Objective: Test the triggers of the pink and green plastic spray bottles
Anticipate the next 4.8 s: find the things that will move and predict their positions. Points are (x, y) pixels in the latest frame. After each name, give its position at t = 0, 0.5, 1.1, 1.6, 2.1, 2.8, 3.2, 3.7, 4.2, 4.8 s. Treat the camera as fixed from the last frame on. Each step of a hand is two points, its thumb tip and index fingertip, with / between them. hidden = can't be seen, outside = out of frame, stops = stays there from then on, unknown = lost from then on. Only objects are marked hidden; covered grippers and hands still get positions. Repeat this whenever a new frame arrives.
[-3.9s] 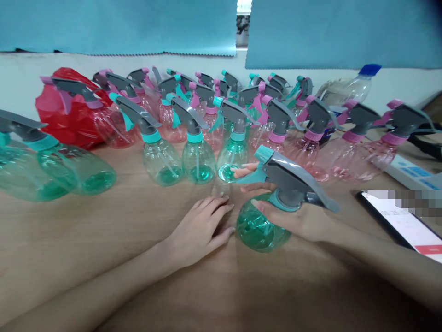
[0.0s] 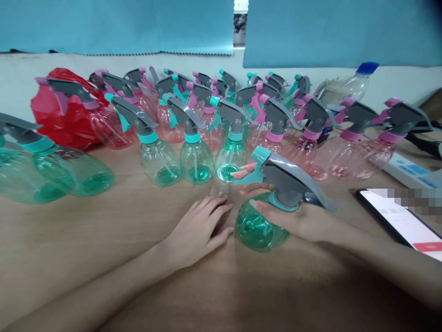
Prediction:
green spray bottle with teal trigger: (272, 209) (273, 210) (271, 209) (234, 222) (109, 240) (110, 172) (117, 164) (112, 165) (111, 157) (111, 157)
green spray bottle with teal trigger: (155, 151) (155, 151) (155, 151) (155, 151) (155, 151) (155, 151) (155, 158) (158, 162) (164, 193) (252, 223)
left hand: (233, 230)/(235, 209) (232, 228)/(234, 209) (231, 227)/(235, 209) (228, 264)/(220, 218) (139, 262)/(108, 223) (121, 191)/(97, 166) (126, 181)/(105, 156) (122, 179)/(93, 147) (158, 238)/(134, 189) (261, 271)/(241, 203)
right hand: (252, 202)/(242, 176) (252, 203)/(240, 193) (255, 204)/(246, 180) (206, 226)/(197, 190) (16, 306)/(58, 224) (137, 172)/(158, 153) (137, 173)/(157, 144) (139, 178)/(160, 149) (145, 218)/(172, 179) (252, 260)/(246, 208)

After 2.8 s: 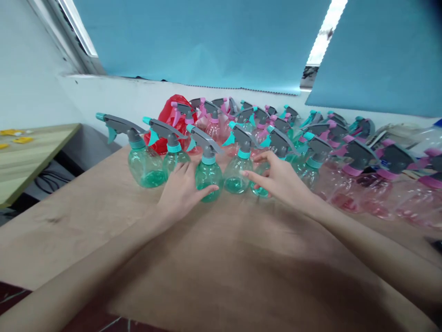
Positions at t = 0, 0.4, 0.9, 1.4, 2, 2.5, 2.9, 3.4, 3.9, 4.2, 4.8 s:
green spray bottle with teal trigger: (209, 169) (210, 164) (211, 164) (211, 158) stops
green spray bottle with teal trigger: (240, 165) (240, 164) (242, 168) (255, 194) (348, 235) (387, 243) (397, 235) (394, 233) stops
left hand: (217, 185)/(204, 163) (217, 178)/(208, 156) (217, 176)/(207, 148) (252, 230)/(239, 186) (357, 284)/(337, 216) (394, 303)/(363, 224) (327, 267)/(328, 219) (316, 258)/(310, 222) (319, 259)/(313, 226) stops
right hand: (244, 173)/(252, 161) (235, 173)/(243, 153) (236, 178)/(244, 158) (253, 210)/(262, 184) (377, 263)/(355, 219) (392, 233)/(390, 207) (394, 228)/(397, 212) (387, 226)/(392, 216) (378, 224)/(370, 188) (376, 224)/(367, 186) (375, 224)/(369, 194)

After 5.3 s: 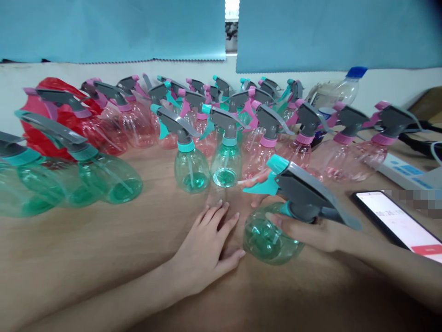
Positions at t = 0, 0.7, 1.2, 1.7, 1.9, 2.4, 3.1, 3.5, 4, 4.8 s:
right hand: (268, 216)/(250, 190) (275, 216)/(271, 204) (271, 217)/(252, 181) (270, 218)/(252, 185) (268, 217)/(249, 186) (270, 216)/(251, 187) (272, 215)/(262, 201) (271, 217)/(253, 194) (270, 215)/(257, 184) (270, 216)/(255, 191)

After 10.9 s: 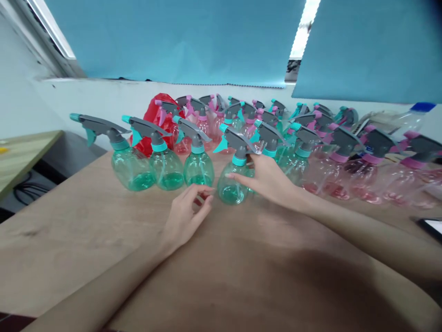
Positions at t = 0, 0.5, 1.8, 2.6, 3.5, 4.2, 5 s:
green spray bottle with teal trigger: (235, 172) (231, 162) (231, 156) stops
green spray bottle with teal trigger: (266, 160) (266, 160) (264, 163) (340, 208) (366, 203) (372, 201) (379, 198)
left hand: (210, 197)/(212, 193) (215, 201)/(217, 195) (221, 203)/(220, 199) (345, 252)/(319, 194) (303, 229)/(300, 201) (301, 229)/(299, 204) (302, 228)/(298, 205)
right hand: (228, 176)/(237, 163) (225, 164)/(232, 156) (256, 176)/(268, 154) (358, 226)/(340, 186) (345, 192)/(329, 170) unknown

